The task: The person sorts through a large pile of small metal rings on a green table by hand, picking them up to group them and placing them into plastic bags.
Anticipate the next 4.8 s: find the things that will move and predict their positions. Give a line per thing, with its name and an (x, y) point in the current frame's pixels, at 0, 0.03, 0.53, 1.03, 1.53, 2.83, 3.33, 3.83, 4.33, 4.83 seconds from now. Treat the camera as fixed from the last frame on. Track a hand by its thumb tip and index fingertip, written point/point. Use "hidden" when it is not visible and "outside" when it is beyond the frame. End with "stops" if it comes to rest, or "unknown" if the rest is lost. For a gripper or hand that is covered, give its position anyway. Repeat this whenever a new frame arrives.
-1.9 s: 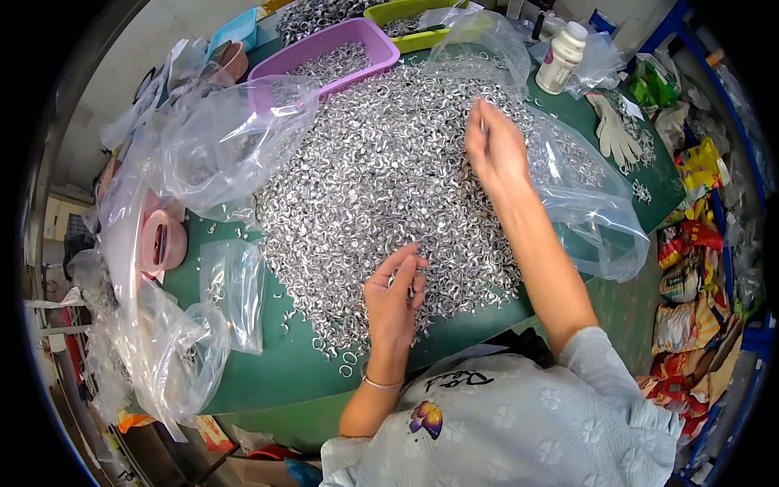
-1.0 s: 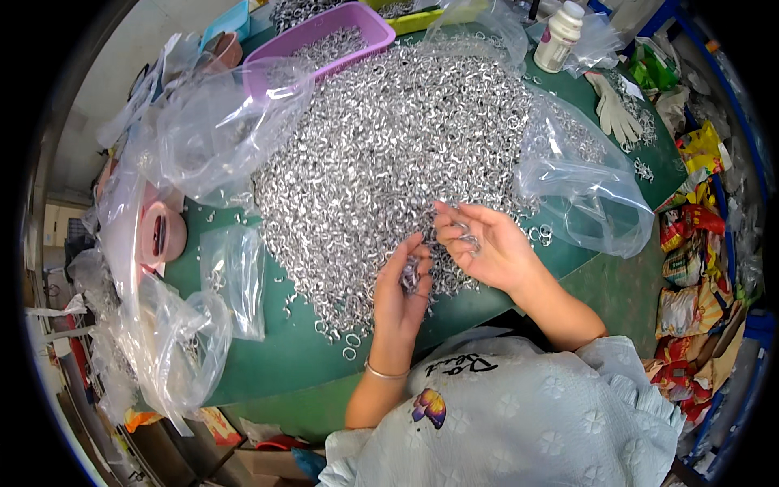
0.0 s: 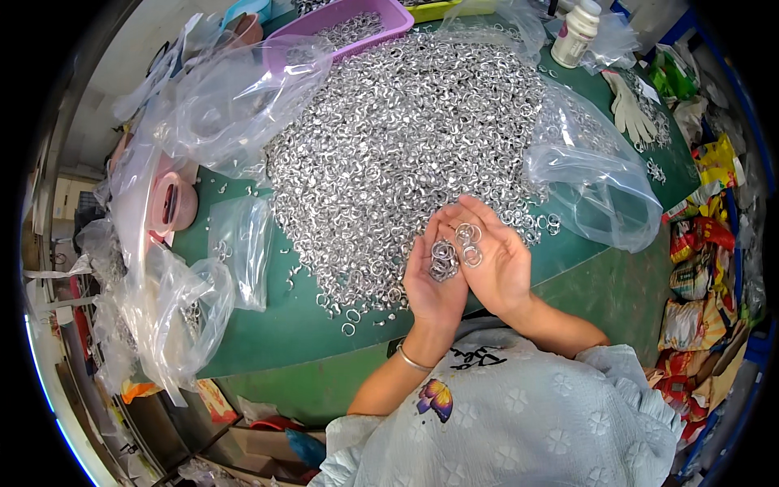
bunch of silver metal rings: (443, 261) (442, 261) (450, 248) (432, 241) (426, 237) (405, 256) (371, 282) (349, 300) (317, 321) (330, 323)
left hand: (416, 238)/(435, 213) (416, 238)/(434, 213) (418, 228)/(440, 206) (401, 226)/(413, 201) (401, 225)/(409, 194) (383, 237)/(390, 219) (348, 259)/(355, 242) (324, 287)/(330, 275) (284, 319)/(296, 281) (295, 311)/(314, 272)
right hand: (487, 230)/(458, 197) (485, 233)/(459, 195) (469, 250)/(451, 195) (456, 243)/(460, 235) (453, 254)/(442, 231) (501, 34)/(517, 23) (436, 176)/(427, 168) (412, 259)/(400, 251) (360, 299)/(335, 288) (346, 291)/(331, 286)

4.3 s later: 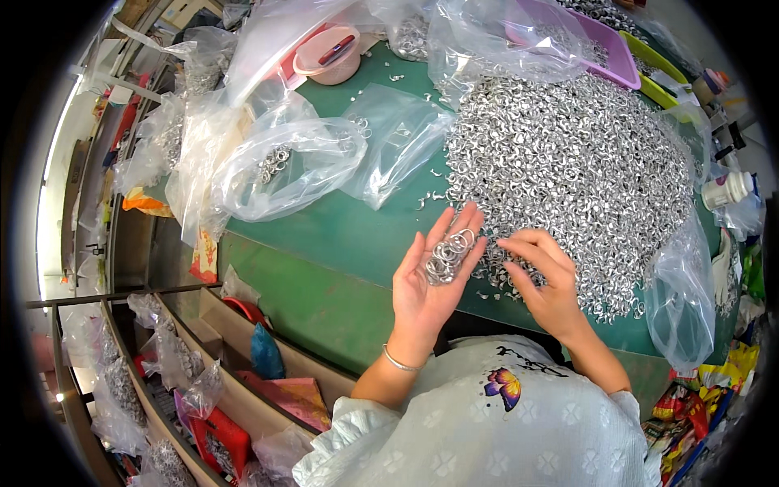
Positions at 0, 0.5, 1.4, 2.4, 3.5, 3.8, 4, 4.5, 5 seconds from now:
bunch of silver metal rings: (448, 257) (462, 267) (481, 258) (513, 251) (513, 248) stops
single silver ring: hidden hidden hidden hidden hidden (535, 244) (536, 245) (644, 203) hidden
left hand: (416, 232)/(453, 207) (435, 233)/(478, 212) (469, 232)/(489, 221) (499, 224)/(530, 205) (485, 215)/(530, 201) (488, 216)/(530, 200) (481, 213)/(529, 200) (512, 236)/(530, 196) (483, 208)/(534, 198)
right hand: (509, 265)/(503, 242) (502, 250)/(497, 237) (678, 170)/(675, 165) (525, 270)/(534, 254) (532, 270)/(538, 244) (538, 262)/(542, 236) (547, 262)/(548, 231) (646, 204)/(639, 179) (544, 271)/(542, 257)

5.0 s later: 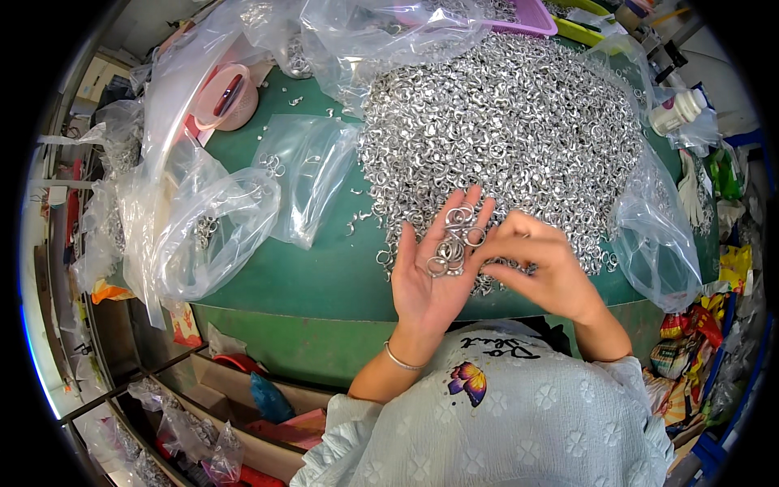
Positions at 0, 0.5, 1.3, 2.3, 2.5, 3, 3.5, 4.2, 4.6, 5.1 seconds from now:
bunch of silver metal rings: (452, 246) (455, 244) hidden hidden hidden (459, 244) (447, 256) (333, 282) (208, 233) hidden
right hand: (489, 270)/(482, 257) (476, 262)/(476, 250) (489, 226)/(486, 229) (502, 219)/(495, 226) (502, 219)/(495, 226) (493, 234)/(493, 233) (630, 77)/(627, 75) (488, 212)/(471, 203) (562, 165)/(558, 144) (629, 101)/(647, 105)

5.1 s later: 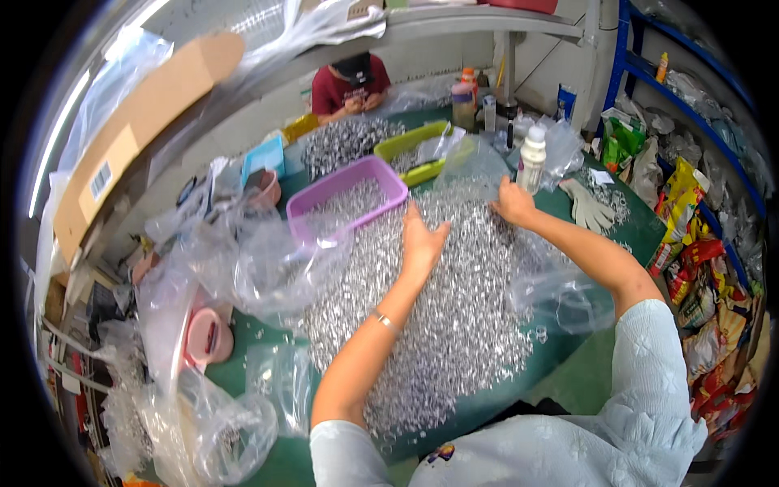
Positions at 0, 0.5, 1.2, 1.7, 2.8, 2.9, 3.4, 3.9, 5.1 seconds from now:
clear plastic bag: (472, 170) (481, 168) (484, 172) (484, 177) (467, 179) (472, 182) (470, 187) (470, 187) hidden
left hand: (446, 223)/(409, 196) (451, 166)/(457, 160) (439, 163)/(434, 169) (471, 149)/(469, 156) (453, 194)/(448, 194) (459, 196)/(457, 193) (456, 362)/(456, 337) (465, 393)/(468, 375) (443, 403)/(444, 380)
right hand: (489, 200)/(506, 186) (522, 148)/(514, 151) (522, 144)/(521, 144) (510, 136)/(506, 151) (495, 161)/(489, 173) (493, 166)/(492, 169) (474, 342)/(467, 330) (488, 341)/(490, 336) (507, 336)/(505, 328)

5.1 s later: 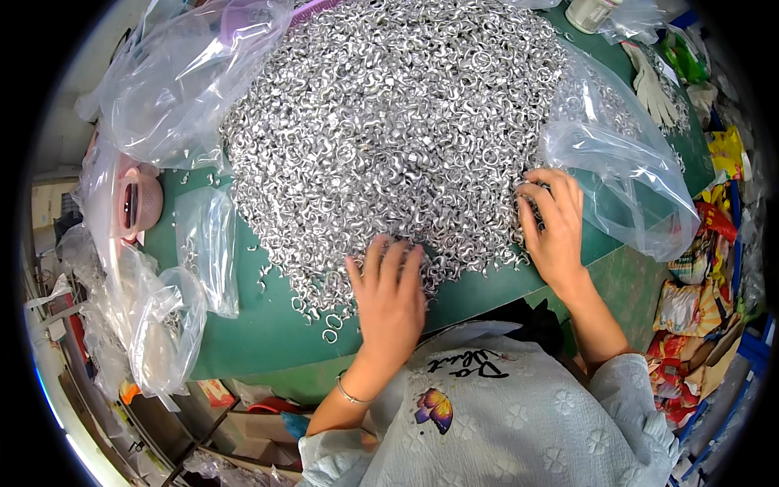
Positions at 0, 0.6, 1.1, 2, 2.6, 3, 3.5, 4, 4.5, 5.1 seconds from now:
small handful of silver rings: hidden hidden hidden hidden (378, 292) (386, 290) (396, 288) (407, 286) hidden hidden
left hand: (409, 280)/(416, 248) (417, 288)/(415, 267) (403, 286)/(403, 266) (391, 260)/(398, 249) (385, 264)/(389, 252) (405, 261)/(401, 254) (416, 260)/(417, 249) (410, 283)/(411, 286) (441, 289)/(435, 281) (434, 272)/(428, 262)
right hand: (523, 202)/(523, 189) (488, 229)/(491, 216) (495, 238)/(499, 227) (477, 253)/(478, 244) (529, 215)/(529, 202) (504, 265)/(505, 255) (516, 238)/(523, 241) (492, 281)/(496, 265) (480, 277)/(484, 265) (492, 254)/(492, 250)

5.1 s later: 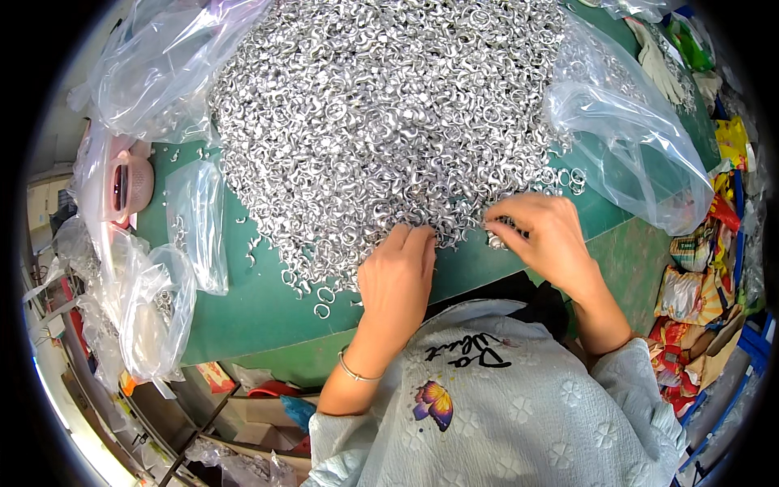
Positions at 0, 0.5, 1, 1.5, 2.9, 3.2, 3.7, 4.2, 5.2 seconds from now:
small handful of silver rings: hidden hidden (387, 245) hidden (428, 254) hidden hidden hidden hidden
left hand: (432, 240)/(426, 229) (432, 208)/(424, 199) (403, 233)/(394, 218) (402, 221)/(395, 207) (420, 233)/(446, 241) (448, 231)/(474, 243) (393, 230)/(387, 222) (413, 228)/(405, 222) (369, 261)/(366, 250)
right hand: (495, 221)/(495, 217) (470, 195)/(477, 189) (501, 171)/(488, 184) (472, 192)/(473, 186) (514, 171)/(496, 199) (450, 280)/(451, 274) (513, 179)/(516, 169) (472, 186)/(467, 172) (427, 237)/(420, 227)

